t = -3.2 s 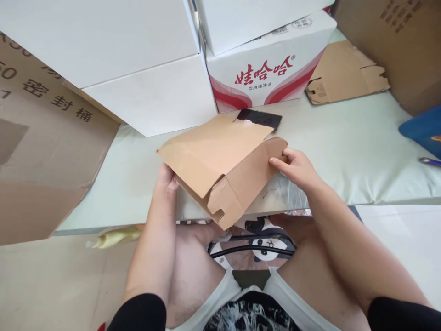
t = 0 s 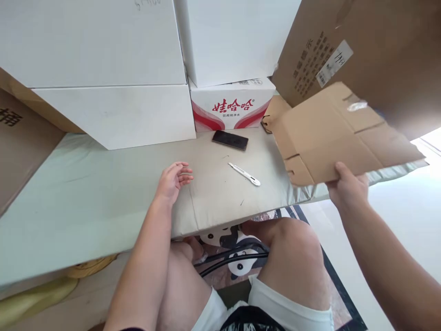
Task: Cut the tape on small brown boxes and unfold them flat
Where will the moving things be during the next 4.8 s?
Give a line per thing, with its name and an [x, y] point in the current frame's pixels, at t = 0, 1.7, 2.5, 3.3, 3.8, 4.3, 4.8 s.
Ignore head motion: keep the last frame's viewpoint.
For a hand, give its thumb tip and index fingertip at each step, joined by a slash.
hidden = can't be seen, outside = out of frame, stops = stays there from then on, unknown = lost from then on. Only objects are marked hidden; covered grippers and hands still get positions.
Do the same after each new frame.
small brown cardboard box: [341, 136] [287, 115] stops
small brown cardboard box: hidden outside [167, 169] [190, 169] [203, 170] [226, 154] [177, 150]
left hand: [183, 165]/[185, 165] outside [150, 163]/[147, 136] [183, 175]/[177, 156] [194, 184]/[194, 168] [220, 187]/[206, 156] [150, 165]/[162, 158]
right hand: [335, 167]/[345, 164] [16, 161]/[17, 171] [194, 200]/[187, 202] [202, 202]/[194, 182] [217, 179]/[221, 157] [214, 185]/[239, 147] [242, 175]/[242, 168]

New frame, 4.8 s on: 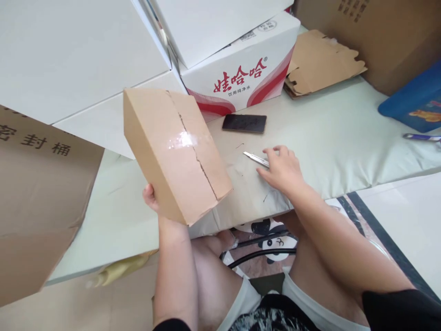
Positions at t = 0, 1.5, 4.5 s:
small brown cardboard box: [177, 154] [185, 164] [215, 162]
white utility knife: [258, 160] [234, 163] hidden
left hand: [150, 180]/[165, 166] [164, 185]/[173, 166] unknown
right hand: [262, 166]/[261, 156] [242, 170]/[244, 183] [262, 156]/[255, 149]

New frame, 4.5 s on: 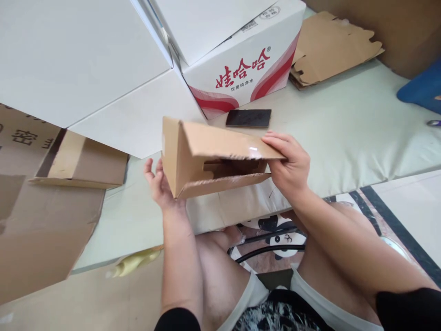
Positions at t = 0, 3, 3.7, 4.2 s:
small brown cardboard box: [217, 158] [227, 207] [224, 197] [223, 191]
right hand: [265, 150]/[258, 143] [257, 170]/[241, 147] [259, 157]/[264, 128] [253, 159]/[254, 151]

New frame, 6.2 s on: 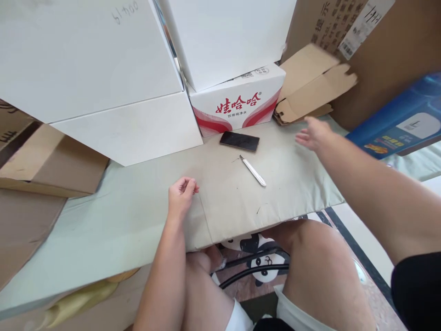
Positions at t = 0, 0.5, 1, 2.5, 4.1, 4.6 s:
small brown cardboard box: [55, 162] [55, 162] [55, 162] [202, 222] [188, 177] [206, 170]
left hand: [197, 179]/[196, 186] [172, 177]/[175, 193] [101, 196]/[115, 211] [163, 191]/[155, 168] unknown
right hand: [309, 103]/[298, 110] [255, 179]/[257, 179] [45, 193]/[28, 187] [223, 260]/[238, 249] [222, 226]/[215, 188] [241, 182]/[233, 161]

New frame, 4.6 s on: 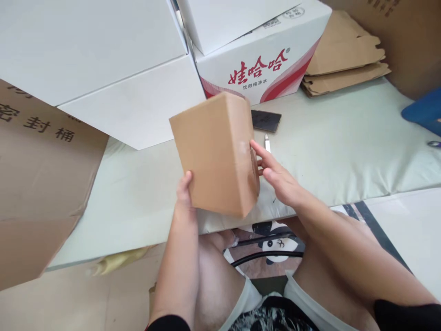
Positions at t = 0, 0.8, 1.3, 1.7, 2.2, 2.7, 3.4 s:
small brown cardboard box: [217, 154] [186, 142] [203, 150] [186, 142] [194, 135] [229, 147] [234, 148]
white utility knife: [267, 145] [267, 152] [258, 154] [246, 171] [257, 158] hidden hidden
left hand: [191, 171]/[207, 165] [164, 170]/[176, 157] [185, 173]/[191, 161] [171, 170]/[179, 156] [166, 163]/[185, 153] [195, 164]/[195, 153] [190, 160]/[189, 165]
right hand: [257, 169]/[248, 143] [268, 161]/[259, 161] [264, 162]/[253, 166] [256, 176]/[249, 182] [261, 165]/[257, 151] [259, 166]/[255, 151] [254, 180]/[251, 164]

